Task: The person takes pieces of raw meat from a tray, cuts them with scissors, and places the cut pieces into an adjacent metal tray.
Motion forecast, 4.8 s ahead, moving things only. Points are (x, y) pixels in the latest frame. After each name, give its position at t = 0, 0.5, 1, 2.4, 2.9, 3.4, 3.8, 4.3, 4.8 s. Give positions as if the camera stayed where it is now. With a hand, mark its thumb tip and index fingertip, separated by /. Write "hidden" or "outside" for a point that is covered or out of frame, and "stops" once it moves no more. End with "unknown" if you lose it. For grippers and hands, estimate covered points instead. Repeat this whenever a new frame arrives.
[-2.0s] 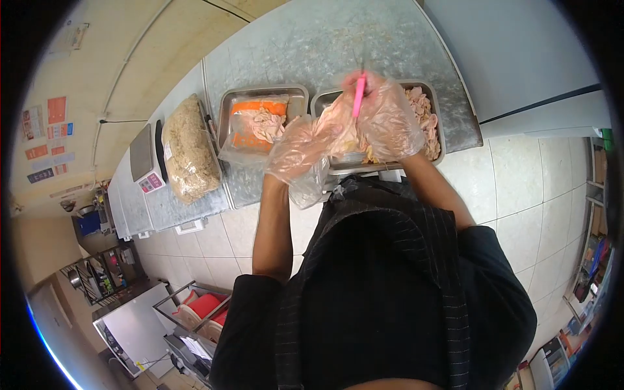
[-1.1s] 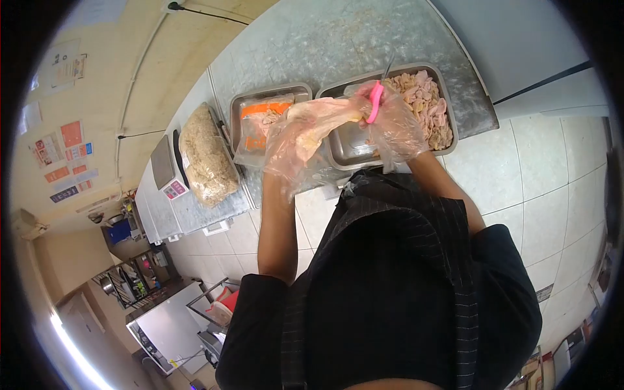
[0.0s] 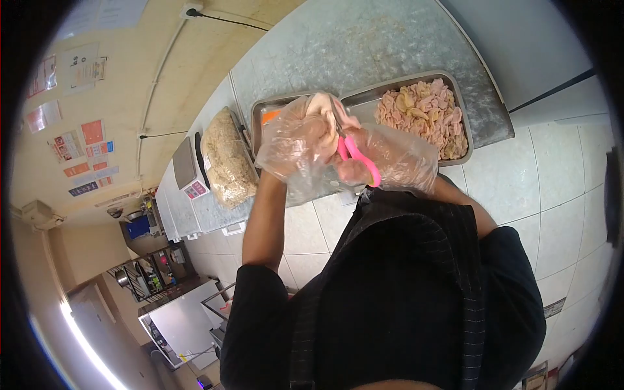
pink-handled scissors: (347, 144) (341, 153) (349, 159) (332, 177) (332, 166) (345, 156) (452, 84) (393, 112) (396, 93)
large piece of raw chicken skin: (325, 119) (320, 123) (325, 136) (306, 167) (306, 140) (319, 139) (366, 136) (369, 125) (358, 122)
left hand: (322, 113)/(326, 99) (325, 137)/(322, 113) (326, 137)/(315, 95) (296, 188)/(316, 105) (318, 161)/(320, 133) (319, 155)/(324, 147) (362, 152)/(371, 135) (367, 124)/(364, 102) (324, 110)/(330, 111)
right hand: (332, 179)/(336, 163) (335, 194)/(341, 181) (337, 197)/(341, 182) (332, 227)/(327, 195) (325, 216)/(327, 189) (358, 155)/(354, 199) (470, 74)/(431, 95) (385, 111)/(378, 118) (373, 109)/(375, 97)

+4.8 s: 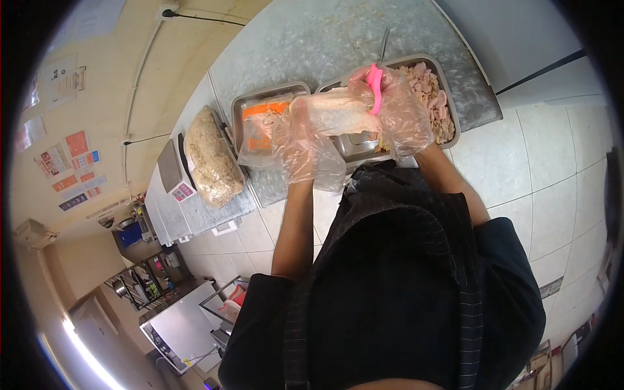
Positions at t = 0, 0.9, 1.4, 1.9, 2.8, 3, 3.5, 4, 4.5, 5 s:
pink-handled scissors: (376, 78) (334, 138) (324, 138) (338, 140) (340, 142) (340, 143) (412, 80) (367, 145) (350, 166) (345, 161)
large piece of raw chicken skin: (337, 111) (301, 121) (300, 108) (313, 119) (317, 134) (317, 125) (338, 108) (324, 111) (316, 121) (307, 140)
left hand: (302, 101)/(308, 102) (300, 112)/(298, 99) (309, 139)/(312, 99) (295, 137)/(299, 132) (315, 151)/(313, 137) (304, 150)/(307, 142) (337, 133)/(336, 129) (330, 107)/(333, 86) (313, 126)/(314, 87) (293, 149)/(298, 87)
right hand: (352, 96)/(354, 84) (318, 160)/(311, 145) (315, 184)/(312, 151) (350, 168)/(336, 176) (356, 135)/(356, 181) (354, 143)/(356, 183) (421, 62)/(399, 94) (358, 159)/(362, 168) (351, 189)/(341, 187) (347, 191)/(333, 188)

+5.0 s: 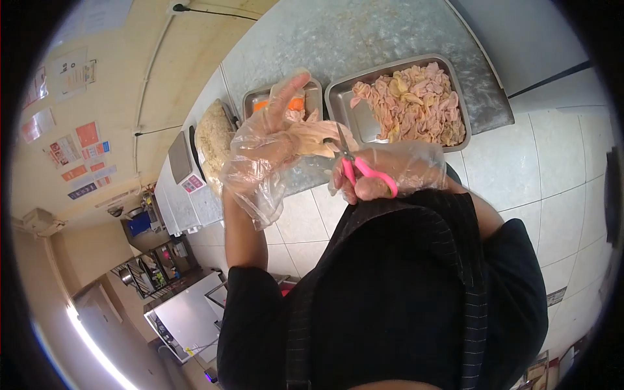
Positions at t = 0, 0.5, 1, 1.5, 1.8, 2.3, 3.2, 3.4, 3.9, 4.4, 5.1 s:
pink-handled scissors: (352, 162) (328, 168) (331, 158) (347, 148) (402, 83) (406, 88) (392, 129) (445, 134) (413, 116) (265, 124) (284, 101)
large piece of raw chicken skin: (317, 137) (307, 143) (314, 137) (326, 136) (354, 122) (340, 113) (312, 127) stops
clump of raw chicken skin: (286, 121) (286, 121) (286, 121) (286, 121) (286, 121) (286, 121) (286, 121) (286, 121) (289, 122) (254, 139) (248, 141)
left hand: (300, 148)/(307, 85) (298, 164)/(305, 94) (305, 155)/(304, 147) (342, 162)/(336, 157) (345, 145)/(355, 142) (304, 116)/(310, 123) (360, 87)/(362, 87) (357, 100)/(356, 99) (289, 116)/(281, 113) (253, 130)/(255, 122) (247, 129)/(259, 128)
right hand: (352, 193)/(339, 188) (326, 210)/(327, 187) (326, 184)/(341, 188) (381, 132)/(361, 165) (408, 77)/(378, 82) (382, 96)/(381, 93) (375, 147)/(382, 138) (425, 132)/(430, 116) (392, 122)/(398, 104) (257, 129)/(261, 115) (277, 112)/(282, 102)

